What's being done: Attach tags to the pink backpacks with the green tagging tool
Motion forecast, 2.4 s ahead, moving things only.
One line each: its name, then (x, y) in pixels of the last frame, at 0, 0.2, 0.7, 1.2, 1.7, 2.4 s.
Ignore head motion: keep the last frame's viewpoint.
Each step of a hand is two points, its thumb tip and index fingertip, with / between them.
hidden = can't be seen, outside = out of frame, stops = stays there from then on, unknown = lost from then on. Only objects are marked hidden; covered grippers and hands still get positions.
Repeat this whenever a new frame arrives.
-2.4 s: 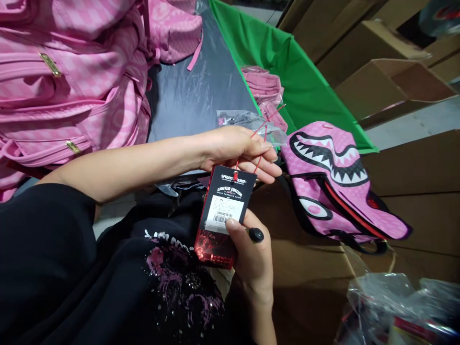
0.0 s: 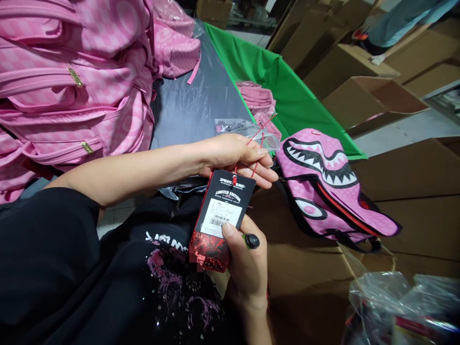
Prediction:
black and red hang tag bundle: (221, 219) (221, 219) (221, 218) (220, 216) (285, 166) (275, 207)
green tagging tool: (251, 241) (250, 240) (250, 240) (249, 236) (287, 230) (282, 218)
left hand: (266, 155)/(271, 163) (263, 155)/(267, 163) (265, 155)/(267, 163) (264, 155)/(266, 163) (309, 195)/(298, 202) (269, 205)/(276, 203)
right hand: (223, 221)/(211, 209) (222, 220)/(212, 209) (222, 220)/(213, 207) (224, 219)/(213, 208) (283, 210)/(286, 200) (277, 205)/(269, 206)

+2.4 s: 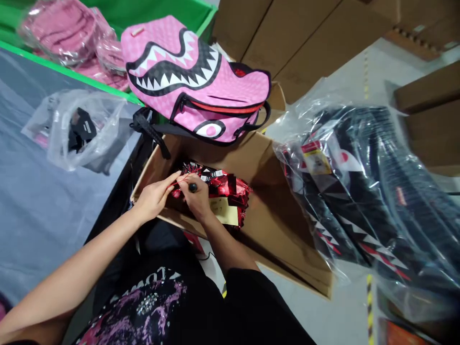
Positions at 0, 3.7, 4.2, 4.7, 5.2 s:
green tagging tool: (193, 187) (89, 212) (117, 220) (137, 225) (91, 222)
pink backpack: hidden hidden hidden (59, 270) (43, 281)
right hand: (178, 181)/(175, 188) (45, 235)/(66, 200) unknown

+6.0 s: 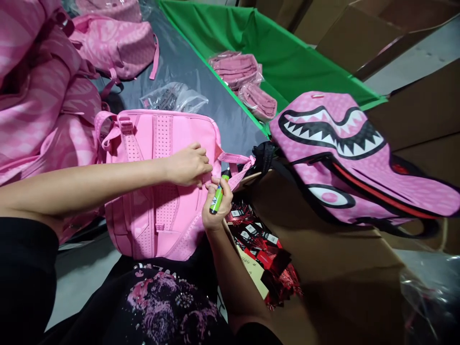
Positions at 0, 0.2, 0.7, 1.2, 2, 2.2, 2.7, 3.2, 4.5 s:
green tagging tool: (218, 195) (216, 183) (206, 185) (206, 181) (196, 175) (182, 132) (225, 170) (223, 179) (218, 170)
pink backpack: (162, 185) (162, 184) (160, 182) (158, 182) (152, 184) (158, 185) (160, 180) (162, 176) (164, 174)
left hand: (202, 181)/(201, 175) (197, 174)/(199, 167) (192, 172)/(192, 171) (190, 172)/(190, 170) (177, 160)/(172, 141) (177, 165)/(173, 153) (193, 174)/(193, 164) (192, 177)/(189, 178) (190, 170)/(189, 174)
right hand: (212, 188)/(219, 179) (204, 182)/(207, 173) (201, 177)/(200, 176) (201, 178)/(196, 176) (194, 161)/(196, 166) (181, 124)/(181, 128) (211, 163)/(218, 158) (206, 173)/(206, 178) (198, 171)/(201, 178)

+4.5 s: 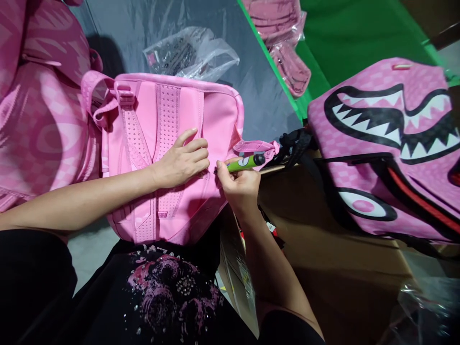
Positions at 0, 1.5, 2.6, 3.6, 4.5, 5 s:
green tagging tool: (241, 164) (188, 223) (208, 166) (198, 161) (200, 162) (184, 172)
pink backpack: (170, 161) (179, 217) (181, 201) (178, 202) (175, 203) (170, 216)
left hand: (204, 160)/(202, 162) (172, 142)/(196, 87) (181, 135)/(194, 98) (181, 133)/(192, 97) (178, 129)/(193, 97) (138, 153)/(178, 80)
right hand: (214, 162)/(217, 171) (177, 199)/(162, 194) (194, 171)/(192, 170) (187, 168)/(189, 168) (190, 166)/(184, 166) (173, 176)/(167, 166)

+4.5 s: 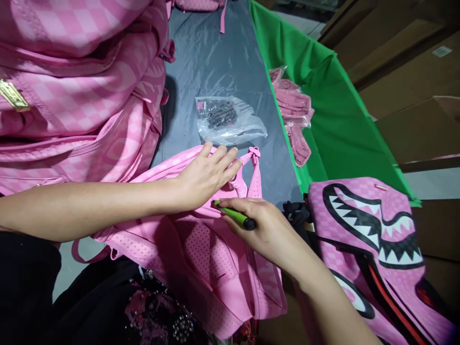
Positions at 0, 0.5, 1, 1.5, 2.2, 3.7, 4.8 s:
green tagging tool: (234, 215) (227, 223) (215, 225) (210, 214) (266, 186) (224, 192) (194, 182)
pink backpack: (198, 240) (193, 252) (198, 260) (197, 255) (190, 255) (190, 238) (188, 231)
left hand: (221, 179)/(241, 161) (184, 185)/(241, 152) (176, 185)/(226, 148) (180, 185)/(229, 149) (184, 180)/(209, 140) (181, 172)/(211, 138) (180, 172)/(206, 137)
right hand: (226, 215)/(218, 211) (217, 223)/(212, 211) (204, 224)/(201, 211) (200, 212)/(198, 200) (232, 186)/(238, 160) (213, 191)/(210, 177) (196, 190)/(190, 193)

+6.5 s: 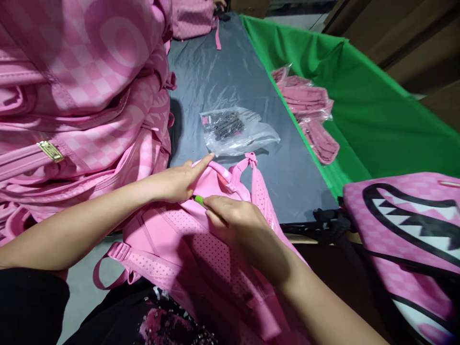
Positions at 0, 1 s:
green tagging tool: (202, 201) (237, 157)
pink backpack: (203, 254) (210, 229)
right hand: (211, 211)/(202, 212) (239, 158)/(237, 157)

